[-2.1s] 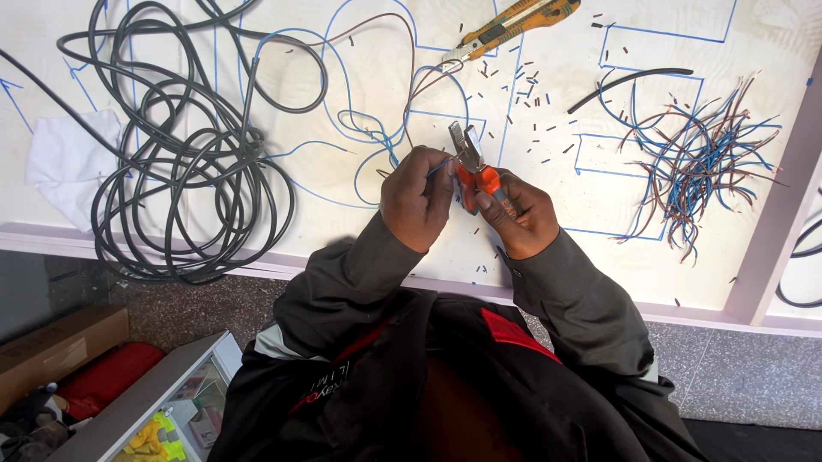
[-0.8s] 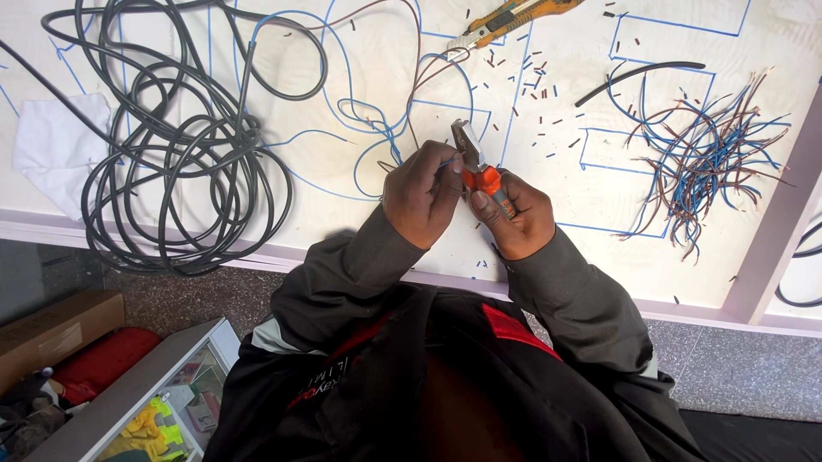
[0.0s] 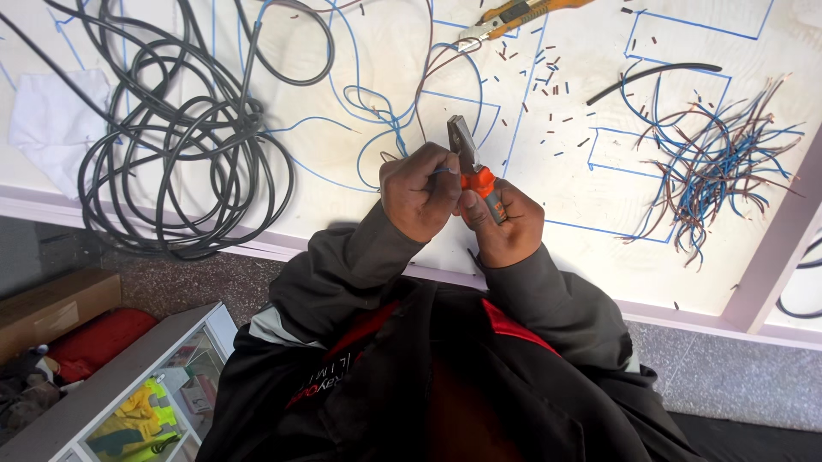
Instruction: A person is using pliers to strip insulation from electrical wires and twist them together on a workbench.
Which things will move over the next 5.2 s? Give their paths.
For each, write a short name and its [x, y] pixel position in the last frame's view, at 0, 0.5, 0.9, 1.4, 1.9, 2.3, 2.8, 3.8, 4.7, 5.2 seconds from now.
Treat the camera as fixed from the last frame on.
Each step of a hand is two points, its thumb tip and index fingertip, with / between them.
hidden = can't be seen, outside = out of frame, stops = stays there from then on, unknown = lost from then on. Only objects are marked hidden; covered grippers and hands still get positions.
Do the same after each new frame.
orange-handled pliers: [473, 173] [463, 166] [469, 173] [470, 179] [460, 183] [592, 138] [494, 153] [480, 161] stops
blue and brown wire pair: [442, 171] [440, 176] [440, 178] [433, 172] [430, 178] [440, 194] [450, 161] [496, 181] [483, 176] [488, 177]
left hand: [451, 160]/[456, 185] [450, 164]/[452, 175] [443, 163]/[447, 185] [445, 152]/[447, 183] [449, 160]/[438, 185] [460, 213]/[459, 211] [436, 160]/[449, 186] [501, 183]/[501, 199] [489, 166]/[496, 175] [495, 162]/[506, 177]
right hand: [462, 192]/[471, 215] [462, 192]/[467, 206] [471, 194]/[475, 209] [472, 199]/[475, 208] [460, 202]/[473, 215] [602, 142]/[549, 138] [490, 165]/[509, 181] [510, 183]/[516, 172] [539, 165]/[528, 164] [511, 178]/[522, 153]

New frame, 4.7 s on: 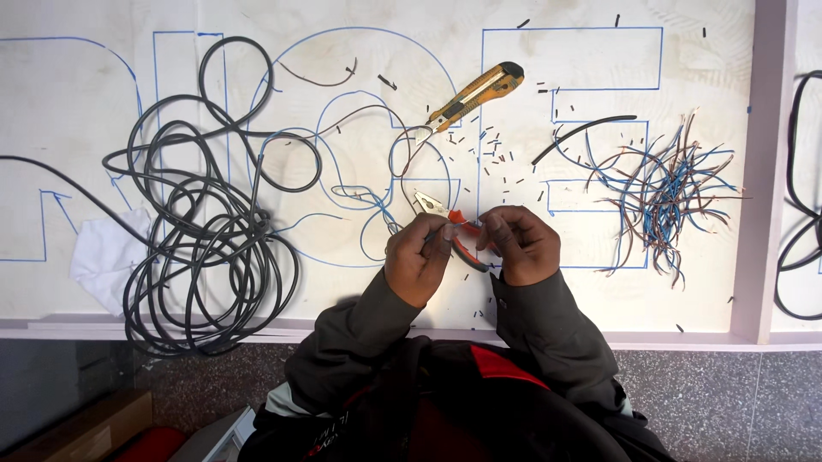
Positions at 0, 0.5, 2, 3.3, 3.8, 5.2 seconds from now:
blue and brown wire pair: [447, 234] [450, 233] [453, 232] [518, 240] [445, 223] [469, 208]
left hand: [446, 225]/[455, 231] [448, 221]/[461, 232] [451, 223]/[457, 233] [454, 258]/[461, 260] [392, 244]/[391, 237] [442, 217]/[449, 214]
right hand: [494, 217]/[486, 218] [472, 231]/[476, 210] [473, 233]/[474, 231] [755, 191]/[757, 191] [608, 172]/[605, 173] [570, 183]/[571, 184]

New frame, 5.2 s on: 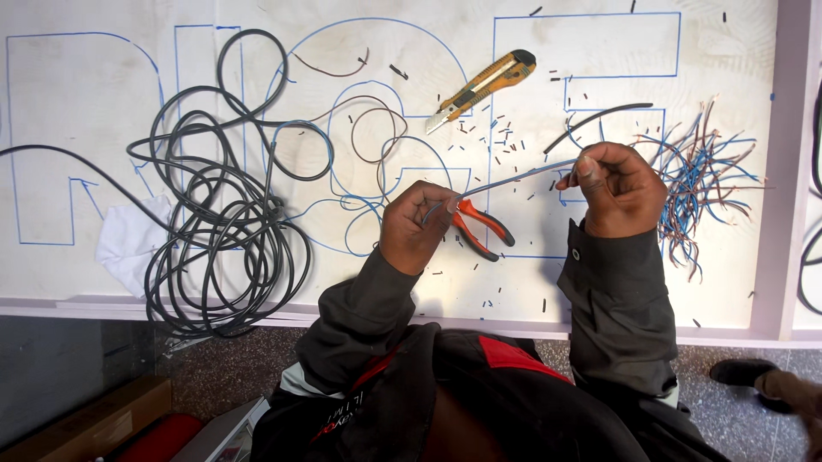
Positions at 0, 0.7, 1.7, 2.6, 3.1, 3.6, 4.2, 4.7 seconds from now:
orange-handled pliers: [467, 216] [467, 216] [467, 216] [467, 216] [467, 216] [467, 216] [463, 208] [481, 182]
blue and brown wire pair: [478, 190] [478, 187] [469, 184] [464, 174] [478, 180] [479, 175] [433, 166] [439, 162]
left hand: [451, 198]/[458, 195] [437, 203]/[438, 197] [428, 204]/[428, 196] [423, 202]/[421, 198] [437, 192]/[435, 189] [437, 192]/[434, 190] [424, 179]/[422, 175] [424, 177]/[422, 175]
right hand: [581, 165]/[582, 166] [582, 164]/[587, 164] [587, 161]/[591, 159] [576, 160]/[581, 159] [604, 152]/[603, 152] [604, 151]/[606, 150] [459, 243]/[479, 224] [489, 195]/[503, 209]

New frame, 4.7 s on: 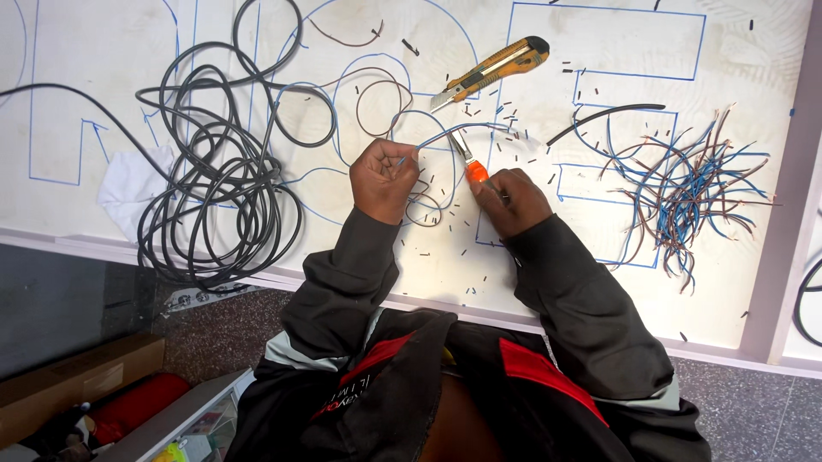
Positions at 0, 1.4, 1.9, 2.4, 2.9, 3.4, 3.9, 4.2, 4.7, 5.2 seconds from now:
orange-handled pliers: [475, 171] [458, 181] [464, 187] [465, 186] [467, 185] [467, 179] [466, 191] [468, 179] [474, 180] [518, 151]
blue and brown wire pair: [429, 141] [433, 163] [435, 170] [438, 171] [443, 168] [445, 173] [440, 177] [442, 173] [454, 174] [478, 211]
left hand: [412, 154]/[411, 153] [432, 165]/[432, 167] [444, 171]/[442, 173] [445, 166]/[446, 167] [447, 166]/[448, 170] [441, 163]/[452, 187] [445, 168]/[448, 195] [440, 164]/[447, 189] [453, 168]/[449, 195] [567, 253]/[520, 259]
right hand: [477, 181]/[491, 198] [452, 200]/[468, 209] [439, 212]/[464, 186] [453, 197]/[469, 191] [448, 201]/[461, 201] [463, 196]/[474, 178] [452, 215]/[458, 215] [470, 194]/[479, 176] [463, 179]/[478, 187] [494, 160]/[493, 168]

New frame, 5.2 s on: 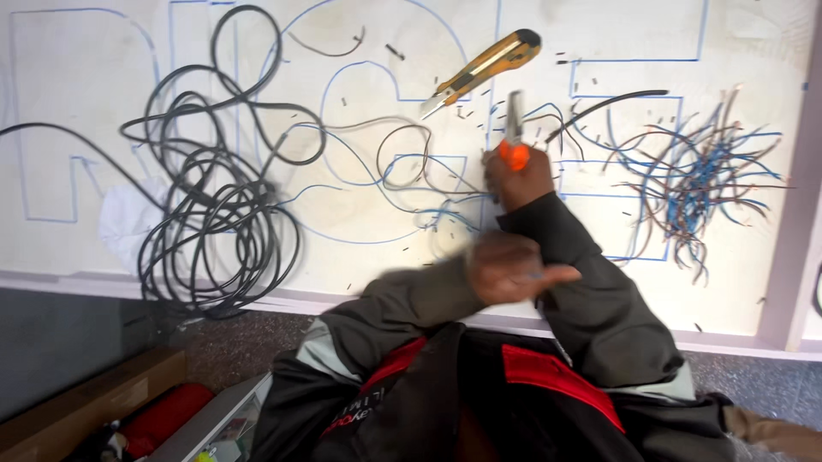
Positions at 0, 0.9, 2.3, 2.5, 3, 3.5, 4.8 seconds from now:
orange-handled pliers: [515, 151] [499, 172] [465, 219] [465, 219] [465, 219] [465, 219] [516, 185]
blue and brown wire pair: [478, 231] [417, 153] [418, 155] [418, 148] [407, 98] [432, 140] [403, 133]
left hand: [574, 270]/[525, 275] [414, 159]/[427, 180] [423, 141]/[435, 167] [422, 137]/[436, 162] [445, 144]/[407, 108] [436, 143]/[449, 137] [398, 141]/[409, 138]
right hand: [491, 162]/[490, 170] [480, 168]/[466, 175] [497, 171]/[527, 148] [509, 173]/[529, 163] [503, 164]/[508, 167] [475, 183]/[479, 187] [546, 193]/[533, 229]

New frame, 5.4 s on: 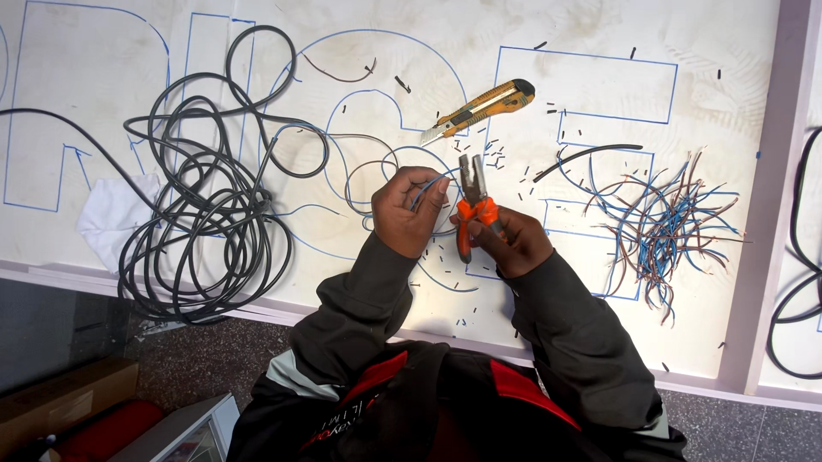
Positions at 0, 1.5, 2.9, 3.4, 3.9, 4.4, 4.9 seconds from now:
orange-handled pliers: [477, 208] [471, 208] [473, 207] [474, 209] [471, 209] [477, 195] [500, 196]
blue and brown wire pair: [434, 182] [439, 190] [435, 189] [438, 191] [436, 199] [441, 228] [432, 191]
left hand: [442, 180]/[441, 179] [452, 186]/[445, 188] [451, 188]/[444, 195] [453, 191]/[447, 197] [450, 198]/[453, 201] [447, 224]/[437, 221] [446, 185]/[446, 192]
right hand: [467, 225]/[467, 235] [463, 218]/[472, 232] [463, 216]/[471, 222] [465, 216]/[473, 222] [459, 218]/[457, 224] [479, 202]/[468, 222] [484, 208]/[500, 225]

